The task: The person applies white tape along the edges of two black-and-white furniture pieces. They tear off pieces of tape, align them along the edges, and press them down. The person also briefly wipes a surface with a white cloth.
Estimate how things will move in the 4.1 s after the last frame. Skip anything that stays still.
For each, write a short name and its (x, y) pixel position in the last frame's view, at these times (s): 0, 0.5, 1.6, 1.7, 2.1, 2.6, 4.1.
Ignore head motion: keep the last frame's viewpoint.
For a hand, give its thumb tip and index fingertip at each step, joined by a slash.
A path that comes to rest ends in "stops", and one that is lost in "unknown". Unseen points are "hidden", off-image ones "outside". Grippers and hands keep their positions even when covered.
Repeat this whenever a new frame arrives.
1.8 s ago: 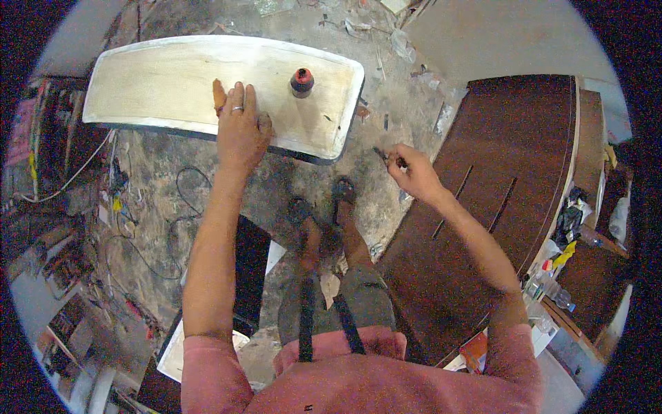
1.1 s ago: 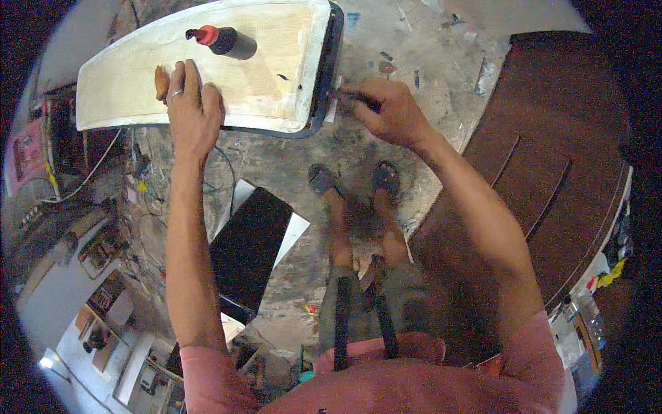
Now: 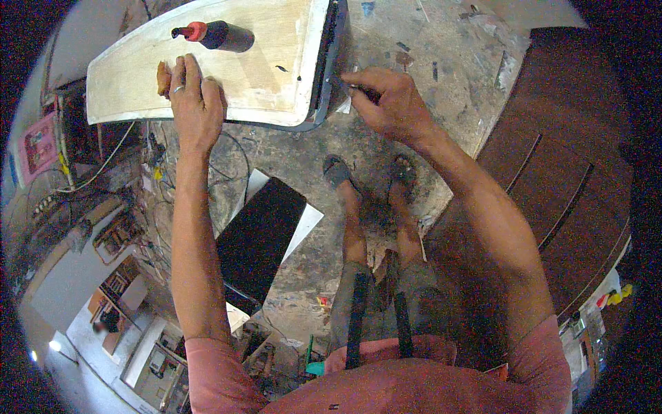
small metal cutter blade: (354, 87) (346, 94) (331, 124) (342, 116) (359, 97) (338, 41) (362, 130)
left hand: (209, 79)/(190, 56) (208, 79)/(189, 56) (208, 79)/(189, 57) (208, 80)/(188, 56) (207, 78)/(189, 55) (199, 55)/(198, 52) (202, 57)/(196, 47)
right hand: (358, 92)/(346, 77) (352, 100)/(344, 89) (348, 129)/(336, 119) (359, 121)/(348, 109) (371, 102)/(364, 88) (343, 46)/(341, 39) (368, 134)/(366, 127)

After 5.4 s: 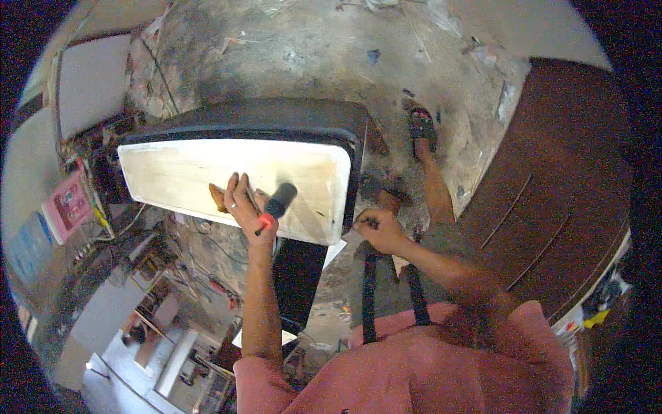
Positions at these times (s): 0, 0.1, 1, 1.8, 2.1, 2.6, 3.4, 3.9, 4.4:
small metal cutter blade: (357, 227) (349, 218) (262, 132) (291, 130) (304, 130) (350, 137) (369, 131) hidden hidden
left hand: (261, 190)/(244, 175) (260, 192)/(243, 178) (264, 202)/(249, 186) (257, 201)/(244, 183) (259, 199)/(244, 183) (260, 198)/(246, 182) (261, 195)/(245, 178) (326, 251)/(318, 241) (412, 296)/(411, 294)
right hand: (356, 228)/(357, 224) (375, 193)/(375, 193) (266, 129)/(258, 131) (285, 132)/(277, 133) (315, 128)/(303, 131) (358, 130)/(346, 132) (380, 128)/(368, 125) (507, 168)/(507, 168) (507, 180)/(509, 176)

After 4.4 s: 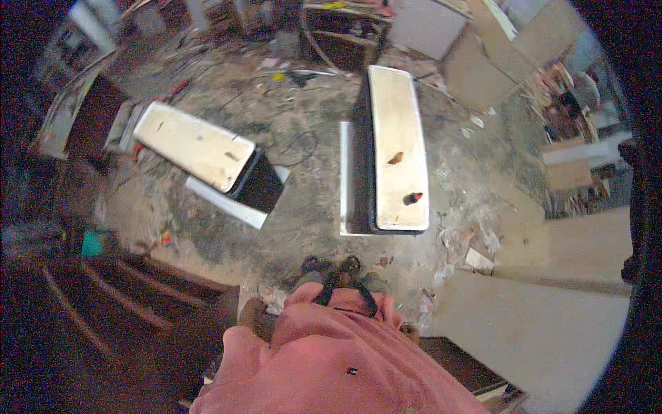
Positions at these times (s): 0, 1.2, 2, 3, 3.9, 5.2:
dark glue bottle with red cap: (412, 198) (412, 198) (412, 198) (433, 208) (471, 389) outside
small metal cutter blade: hidden hidden hidden (367, 350) (400, 403) (422, 404)
left hand: (264, 304)/(259, 302) (225, 274)/(227, 275) (273, 218)/(271, 222) (427, 203)/(425, 194) (459, 383)/(462, 382) outside
right hand: (398, 323)/(397, 326) (372, 271)/(372, 276) (350, 336)/(346, 338) (366, 349)/(362, 348) (396, 403)/(397, 404) (428, 402)/(422, 405)

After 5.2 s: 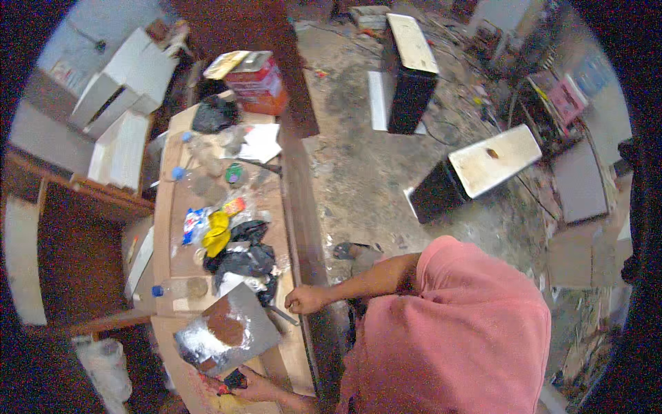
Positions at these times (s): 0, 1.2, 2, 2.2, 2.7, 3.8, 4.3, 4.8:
small metal cutter blade: (289, 304) hidden hidden (447, 253) hidden (417, 212) hidden hidden
left hand: (238, 366)/(225, 379) (566, 234)/(569, 211) (511, 285)/(509, 289) (449, 291)/(441, 291) (392, 240)/(392, 234) (188, 165)/(188, 162) (197, 159)/(196, 161) (166, 122)/(161, 129)
right hand: (294, 309)/(285, 307) (468, 234)/(464, 237) (450, 245)/(447, 246) (449, 247)/(448, 252) (411, 269)/(409, 275) (418, 207)/(415, 212) (382, 232)/(379, 235) (409, 195)/(406, 201)

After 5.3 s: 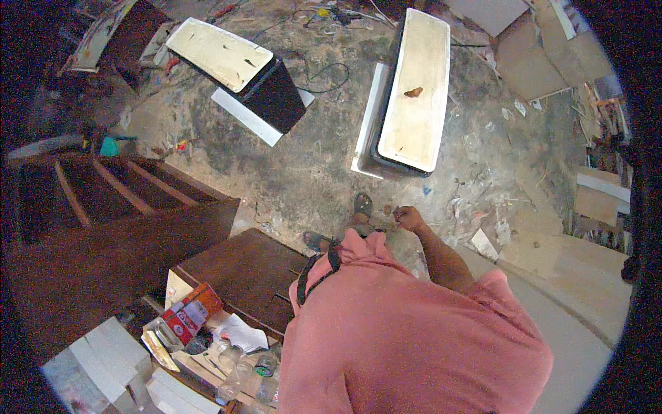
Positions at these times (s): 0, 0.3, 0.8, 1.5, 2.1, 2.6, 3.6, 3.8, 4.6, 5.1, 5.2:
roll of white masking tape: hidden (281, 220) (346, 190) (322, 233) (313, 223) (318, 221) (314, 204) (315, 203) (313, 216) (315, 234) (316, 233)
left hand: (78, 398)/(69, 384) (285, 230)/(273, 202) (343, 202)/(348, 174) (318, 231)/(333, 217) (316, 212)/(316, 211) (309, 189)/(314, 183) (303, 182)/(303, 185) (301, 172)/(304, 176) (312, 211)/(321, 196) (316, 231)/(312, 225) (316, 228)/(317, 220)
right hand: (394, 213)/(392, 214) (385, 213)/(382, 211) (350, 210)/(350, 216) (336, 223)/(334, 234) (310, 226)/(315, 233) (316, 223)/(316, 229) (312, 203)/(326, 202) (318, 201)/(327, 197) (322, 198)/(323, 199) (332, 210)/(333, 212) (333, 208)/(334, 208)

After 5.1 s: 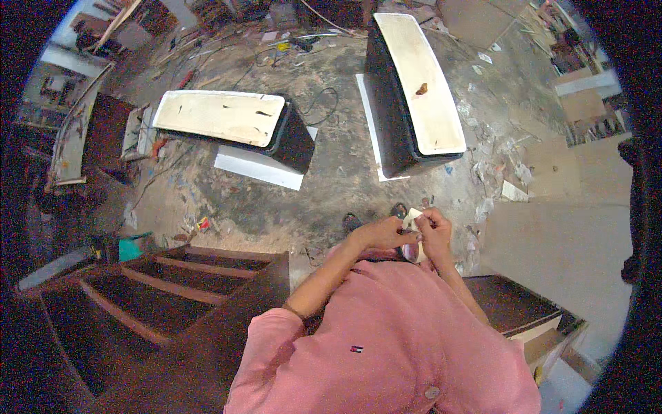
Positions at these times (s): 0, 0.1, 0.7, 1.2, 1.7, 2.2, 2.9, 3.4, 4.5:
roll of white masking tape: (412, 244) (412, 243) (402, 239) (391, 237) (379, 234) (360, 227) (355, 232) (355, 237) (409, 213)
left hand: (417, 241)/(404, 238) (415, 238)/(405, 233) (406, 224)/(408, 222) (408, 230)/(406, 231) (393, 232)/(387, 233) (373, 227)/(367, 228) (363, 232)/(359, 230) (366, 236)/(360, 234) (418, 208)/(409, 208)
right hand: (417, 218)/(417, 219) (417, 215)/(417, 215) (419, 206)/(416, 207) (433, 202)/(434, 201) (456, 197)/(457, 188) (405, 219)/(402, 214) (390, 221)/(386, 211) (387, 228)/(385, 224) (419, 193)/(416, 193)

